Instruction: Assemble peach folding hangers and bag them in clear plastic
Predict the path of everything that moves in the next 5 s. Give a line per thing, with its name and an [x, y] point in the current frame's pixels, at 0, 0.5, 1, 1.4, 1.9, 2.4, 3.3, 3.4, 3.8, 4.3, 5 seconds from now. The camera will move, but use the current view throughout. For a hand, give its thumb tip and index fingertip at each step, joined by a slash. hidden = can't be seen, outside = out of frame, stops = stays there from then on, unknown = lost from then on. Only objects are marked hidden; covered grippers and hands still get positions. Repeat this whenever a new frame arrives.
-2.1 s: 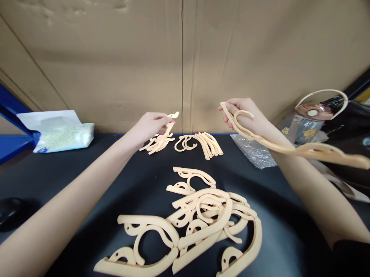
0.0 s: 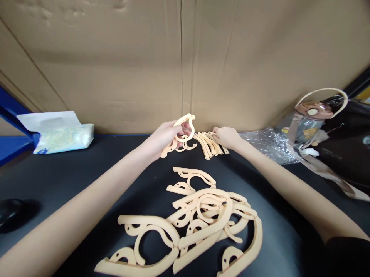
peach folding hanger: [184, 125] [189, 138] [204, 114] [218, 132] [218, 143] [197, 117] [217, 132] [218, 130] [215, 138] [218, 142] hidden
small peach hanger extension: hidden hidden hidden hidden hidden hidden [182, 139] [175, 134] [170, 141] stops
left hand: [187, 134]/[191, 129] [206, 143]/[210, 151] [194, 117]/[194, 124] [190, 117]/[191, 132] [189, 135]/[185, 135] [183, 117]/[191, 135] [191, 136]/[187, 144] [182, 133]/[181, 136] [172, 135]/[169, 134] [169, 133]/[166, 130] [173, 126]/[174, 127]
right hand: [211, 137]/[213, 132] [188, 125]/[188, 136] [205, 111]/[201, 113] [210, 119]/[205, 121] [222, 104]/[218, 106] [226, 105]/[227, 102] [211, 120]/[208, 128] [212, 120]/[212, 126] [209, 129]/[211, 133] [208, 129]/[210, 133] [200, 201]/[210, 191]

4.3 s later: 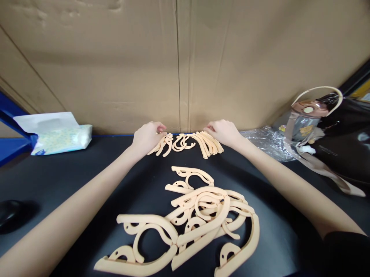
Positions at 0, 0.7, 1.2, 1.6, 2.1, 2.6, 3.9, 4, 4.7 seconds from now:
peach folding hanger: [208, 214] [208, 214] [208, 215] [204, 168] [226, 140] [260, 154] [182, 113] [184, 114] [185, 128]
small peach hanger extension: hidden hidden hidden hidden hidden [183, 141] [169, 149] hidden hidden
left hand: [167, 133]/[164, 130] [171, 126]/[172, 127] [181, 128]/[179, 133] [187, 115]/[190, 141] [191, 119]/[186, 129] [194, 126]/[180, 134] [186, 124]/[190, 129] [189, 128]/[190, 134] [191, 141]/[195, 140]
right hand: [206, 128]/[208, 132] [198, 199]/[208, 189] [201, 190]/[207, 188] [199, 145]/[198, 145] [204, 118]/[203, 119] [214, 106]/[211, 117] [207, 123]/[204, 118] [206, 121]/[204, 117] [212, 117]/[211, 124]

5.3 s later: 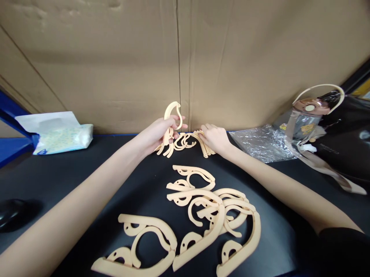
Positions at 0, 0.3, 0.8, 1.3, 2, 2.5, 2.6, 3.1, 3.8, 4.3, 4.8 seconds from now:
peach folding hanger: [172, 119] [180, 116] [195, 112] [198, 124] [243, 136] [233, 138] [215, 138] [197, 121] [198, 124] [216, 129] [217, 138]
peach hanger hook: hidden hidden hidden hidden [190, 131] [184, 139] [187, 141] hidden hidden hidden hidden
small peach hanger extension: hidden hidden hidden hidden hidden hidden hidden hidden hidden [165, 123] [150, 140]
right hand: [201, 133]/[201, 134] [190, 124]/[194, 134] [196, 115]/[203, 127] [200, 118]/[198, 116] [221, 99]/[215, 109] [220, 97]/[219, 98] [223, 96]/[225, 95] [206, 116]/[203, 118] [202, 124]/[199, 127] [212, 126]/[213, 125] [208, 133]/[210, 128]

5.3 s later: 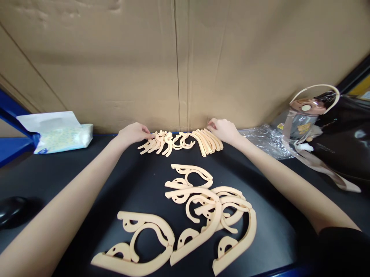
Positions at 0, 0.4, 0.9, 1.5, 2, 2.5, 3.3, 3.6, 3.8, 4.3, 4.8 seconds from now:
peach folding hanger: [203, 214] [203, 214] [202, 208] [200, 148] [222, 140] [214, 129] [201, 135] [189, 127] [183, 131] [180, 138] [170, 138]
left hand: [153, 137]/[149, 135] [160, 127]/[152, 132] [173, 125]/[166, 132] [184, 120]/[182, 122] [189, 124]/[184, 130] [186, 123]/[181, 131] [173, 107]/[191, 133] [190, 126]/[195, 129] [189, 129]/[187, 132] [196, 137]/[178, 139] [192, 136]/[176, 140]
right hand: [209, 128]/[210, 125] [186, 168]/[190, 163] [194, 187]/[205, 184] [191, 122]/[198, 128] [202, 124]/[200, 126] [206, 124]/[207, 131] [221, 91]/[223, 97] [216, 103]/[217, 95] [207, 117]/[205, 115] [203, 135]/[199, 139] [211, 112]/[208, 122]

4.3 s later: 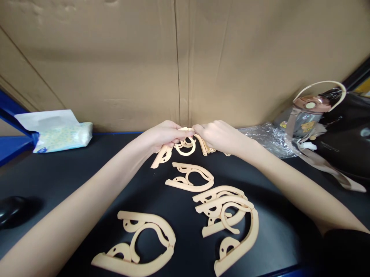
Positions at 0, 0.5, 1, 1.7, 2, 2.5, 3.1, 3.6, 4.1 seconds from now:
peach folding hanger: [180, 137] [170, 137] [170, 134] [171, 134] [176, 134] [192, 110] [207, 135] [229, 137] [230, 137]
peach hanger arm: hidden [224, 126] [212, 134] [213, 137] hidden hidden hidden hidden hidden
left hand: [197, 136]/[179, 138] [193, 135]/[177, 138] [190, 129]/[170, 132] [191, 126]/[175, 131] [188, 105]/[170, 117] [182, 112]/[183, 115] [189, 123]/[196, 128] [190, 120]/[187, 120] [191, 127]/[187, 125]
right hand: [204, 134]/[200, 138] [212, 110]/[209, 121] [202, 131]/[204, 128] [203, 127]/[202, 131] [182, 127]/[178, 144] [198, 112]/[204, 122] [206, 125]/[200, 126] [213, 108]/[208, 118] [211, 108]/[207, 116]

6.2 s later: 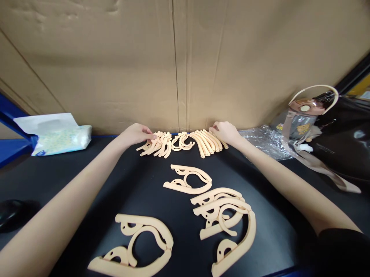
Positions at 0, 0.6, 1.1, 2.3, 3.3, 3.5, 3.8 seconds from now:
peach folding hanger: [190, 179] [190, 179] [189, 178] [243, 163] [203, 147] [178, 133] [178, 140]
left hand: [157, 136]/[153, 138] [155, 135]/[149, 135] [171, 129]/[165, 135] [192, 125]/[188, 137] [161, 119]/[167, 132] [184, 129]/[184, 141] [188, 140]/[178, 146]
right hand: [210, 133]/[212, 128] [195, 141]/[199, 144] [192, 167]/[195, 169] [209, 129]/[200, 132] [216, 104]/[211, 99] [211, 112]/[208, 107] [199, 126]/[200, 123]

